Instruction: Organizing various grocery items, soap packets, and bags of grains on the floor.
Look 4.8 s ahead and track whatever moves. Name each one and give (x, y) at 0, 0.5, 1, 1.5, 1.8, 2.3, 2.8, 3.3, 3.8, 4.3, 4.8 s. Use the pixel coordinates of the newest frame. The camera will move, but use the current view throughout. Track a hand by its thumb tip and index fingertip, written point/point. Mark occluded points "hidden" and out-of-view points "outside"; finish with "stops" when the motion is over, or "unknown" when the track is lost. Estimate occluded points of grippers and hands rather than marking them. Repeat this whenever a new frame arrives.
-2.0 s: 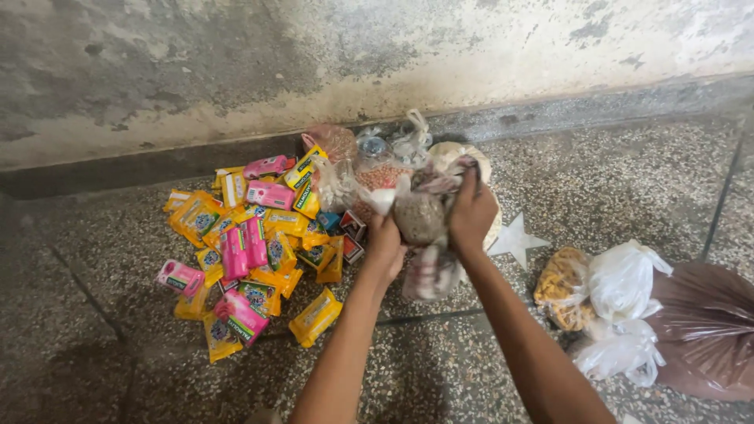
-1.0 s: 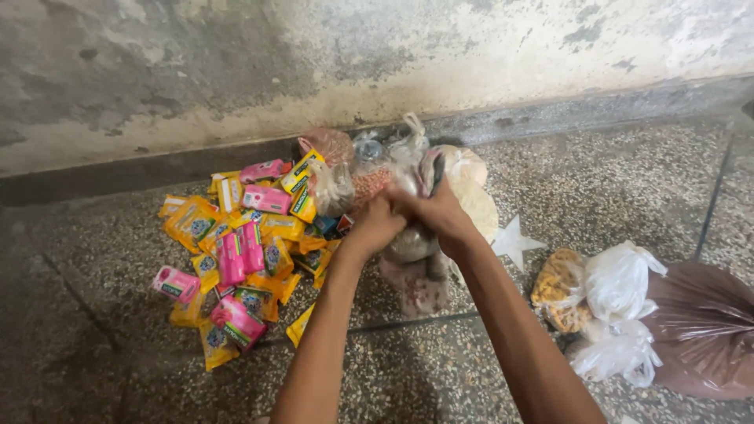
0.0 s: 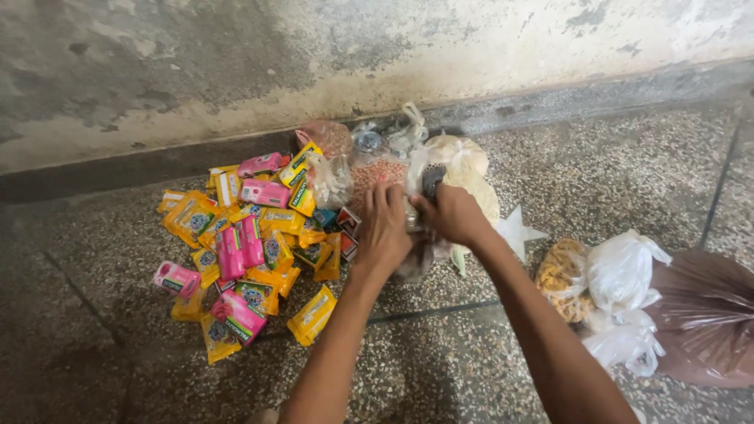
patterned grey cloth rag: (422, 241) (407, 266) (437, 208) (430, 256) (444, 247) stops
small knotted bag of brownish spice: (411, 214) (400, 191) (401, 238) (386, 191) (447, 202) (569, 230) (620, 285) (601, 304) (583, 322) stops
left hand: (404, 228)/(399, 192) (420, 213)/(383, 172) (424, 246)/(391, 224) (396, 189)/(370, 190) (461, 207)/(428, 190) (571, 247)/(539, 219) (628, 308)/(616, 273) (623, 331)/(621, 286) (587, 320)/(579, 272) (445, 200)/(434, 181) (384, 162)/(365, 136)
right hand: (415, 200)/(439, 207) (410, 238)/(414, 225) (455, 186)/(446, 189) (435, 217)/(446, 210) (488, 214)/(517, 198) (613, 243)/(643, 224) (688, 281)/(726, 265) (706, 291)/(730, 284) (656, 219)/(672, 213) (439, 145)/(446, 136) (416, 121)/(424, 113)

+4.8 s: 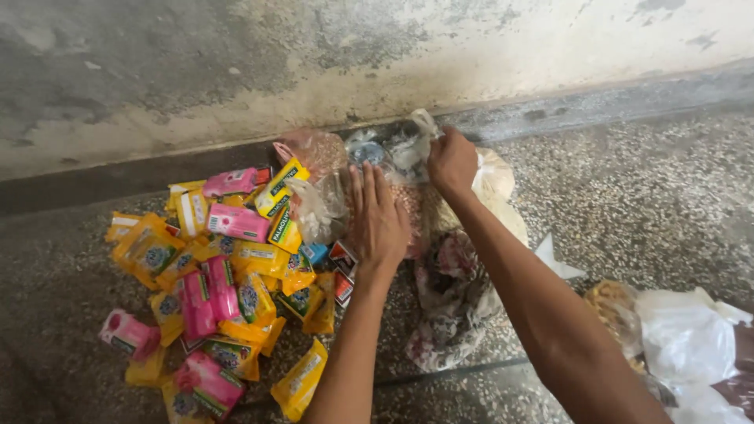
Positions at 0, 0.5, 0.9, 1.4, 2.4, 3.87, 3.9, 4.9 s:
patterned grey cloth rag: (454, 300) (454, 300) (454, 300) (452, 274) (479, 278) (461, 296) (457, 294) (416, 325)
small knotted bag of black spice: (415, 144) (403, 145) (406, 202) (406, 234) (484, 234) (443, 273) (442, 273) (620, 316)
left hand: (397, 200)/(373, 167) (401, 197)/(369, 166) (422, 211)/(420, 193) (406, 225)/(410, 218) (466, 260)/(485, 251) (440, 260)/(438, 260) (442, 261)/(438, 261) (622, 329)/(607, 326)
right hand: (433, 141)/(443, 131) (431, 132)/(429, 123) (446, 193)/(444, 182) (464, 252)/(450, 241) (533, 207)/(492, 232) (490, 251)/(475, 261) (488, 256)/(474, 266) (603, 312)/(606, 310)

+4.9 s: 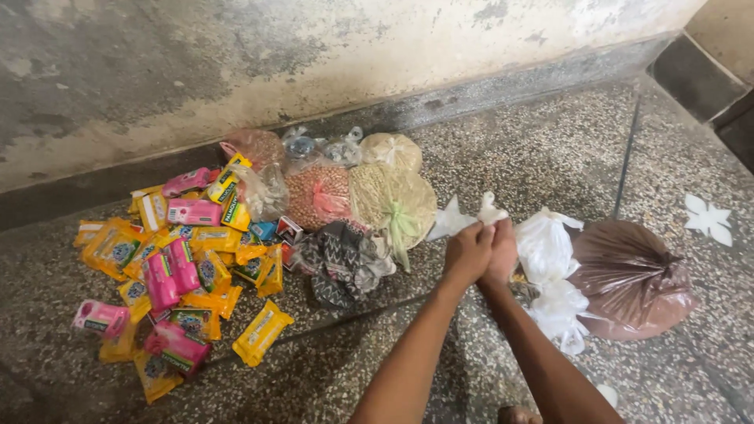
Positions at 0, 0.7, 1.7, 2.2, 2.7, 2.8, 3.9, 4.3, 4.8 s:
patterned grey cloth rag: (342, 263) (342, 263) (342, 263) (342, 263) (342, 263) (338, 268) (316, 184) (306, 180) (306, 205)
small knotted bag of black spice: (490, 220) hidden hidden (435, 226) stops
small whitish bag of grey spice: (343, 150) (343, 150) (334, 137) (320, 141) (294, 199) (293, 201) (304, 209) (299, 207) (286, 213)
left hand: (490, 227)/(487, 232) (469, 210)/(470, 228) (320, 177)/(316, 168) (346, 159)/(296, 130) (294, 197)/(271, 195) (292, 203)/(268, 202) (293, 209)/(286, 196) (287, 207)/(287, 193) (279, 204)/(280, 193)
right hand: (487, 225)/(491, 226) (502, 169)/(494, 175) (344, 158)/(348, 154) (324, 132)/(333, 143) (336, 241)/(325, 226) (325, 271)/(314, 245) (333, 182)/(319, 154) (336, 183)/(323, 159) (342, 206)/(314, 190)

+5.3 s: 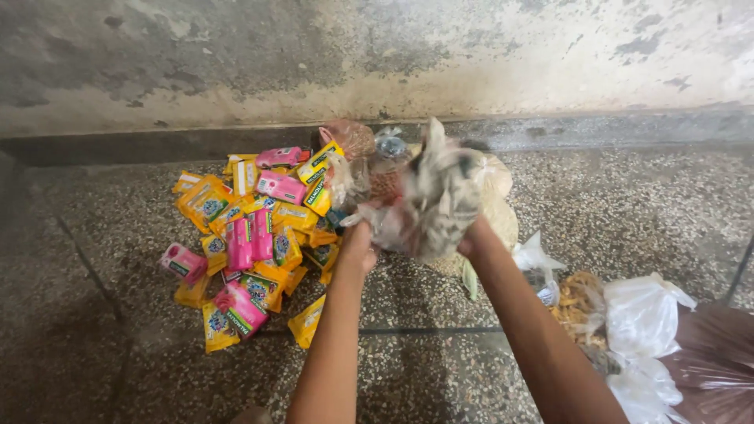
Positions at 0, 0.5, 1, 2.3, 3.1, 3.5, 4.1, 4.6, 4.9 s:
patterned grey cloth rag: (439, 198) (410, 220) (409, 264) (413, 241) (409, 238) (425, 220) (401, 194) (401, 207) (398, 212)
small whitish bag of grey spice: (383, 224) (391, 216) (386, 195) (574, 307) (588, 334) stops
left hand: (378, 204)/(394, 193) (376, 207)/(382, 202) (359, 181)/(367, 175) (570, 287)/(545, 282) (474, 223)/(461, 218) (438, 215)/(435, 172) (390, 195)/(382, 169) (381, 191)/(389, 171) (383, 214)/(386, 179)
right hand: (452, 181)/(441, 182) (418, 232)/(416, 198) (431, 256)/(426, 231) (422, 278)/(422, 263) (426, 257)/(435, 236) (441, 198)/(436, 182) (429, 158)/(433, 146) (395, 165)/(395, 137) (404, 167)/(413, 159)

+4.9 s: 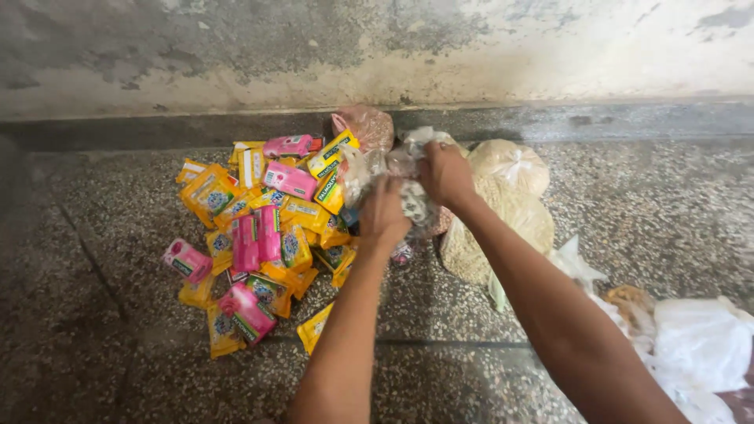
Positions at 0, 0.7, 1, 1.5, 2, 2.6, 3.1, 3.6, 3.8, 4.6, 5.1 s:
patterned grey cloth rag: (412, 212) (426, 227) (423, 244) (456, 249) (487, 233) (495, 223) (487, 215) (493, 209) (493, 210) (485, 176) (497, 159)
small clear bag with blue contents: (415, 151) (469, 237) (452, 281) (450, 297) (460, 287) (456, 278) (450, 239) (466, 231) (459, 226) (460, 235) (472, 233)
left hand: (397, 216)/(400, 177) (419, 226)/(394, 198) (418, 249)/(394, 223) (467, 261)/(456, 233) (475, 302)/(455, 258) (446, 266)/(449, 265) (454, 186)/(452, 192) (456, 186)/(463, 195) (442, 179)/(443, 190) (459, 174)/(457, 169) (481, 203)/(461, 187)
right hand: (421, 164)/(430, 154) (459, 268)/(463, 254) (448, 316)/(453, 297) (465, 242)/(454, 233) (503, 227)/(501, 220) (510, 221)/(512, 211) (485, 208)/(478, 200) (481, 197)/(464, 203) (498, 201)/(481, 206) (484, 192)/(496, 186) (497, 168)/(496, 176)

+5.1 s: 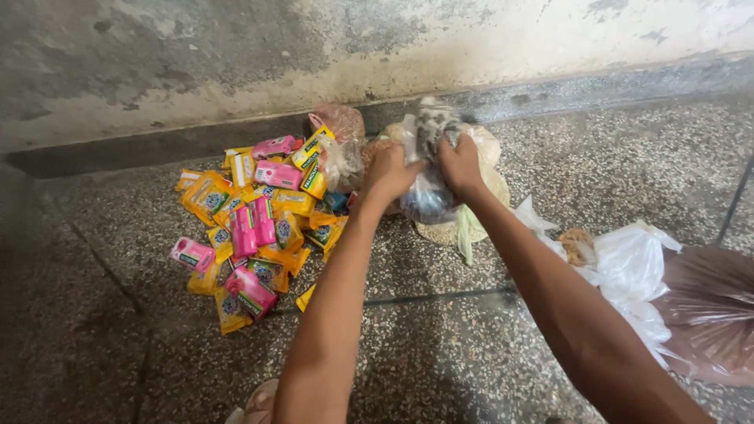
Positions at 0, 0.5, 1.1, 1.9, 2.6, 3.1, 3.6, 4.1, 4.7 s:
patterned grey cloth rag: (438, 132) (444, 161) (402, 146) (395, 153) (407, 149) (425, 181) (423, 165) (421, 206) (398, 232)
small clear bag with blue contents: (426, 197) (433, 178) (390, 180) (388, 185) (387, 189) (394, 186) (392, 202) (384, 208) (384, 194)
left hand: (428, 168)/(412, 159) (430, 127)/(436, 137) (378, 143)/(399, 143) (376, 155)/(394, 149) (376, 143)/(392, 142) (397, 148)/(398, 153) (408, 161)/(413, 152) (394, 168)/(388, 163) (383, 150)/(368, 156)
right hand: (438, 139)/(441, 148) (427, 160)/(415, 169) (408, 168)/(410, 169) (404, 169)/(409, 174) (408, 172)/(413, 174) (423, 171)/(398, 172) (424, 162)/(404, 160) (419, 211)/(411, 198) (407, 222)/(425, 195)

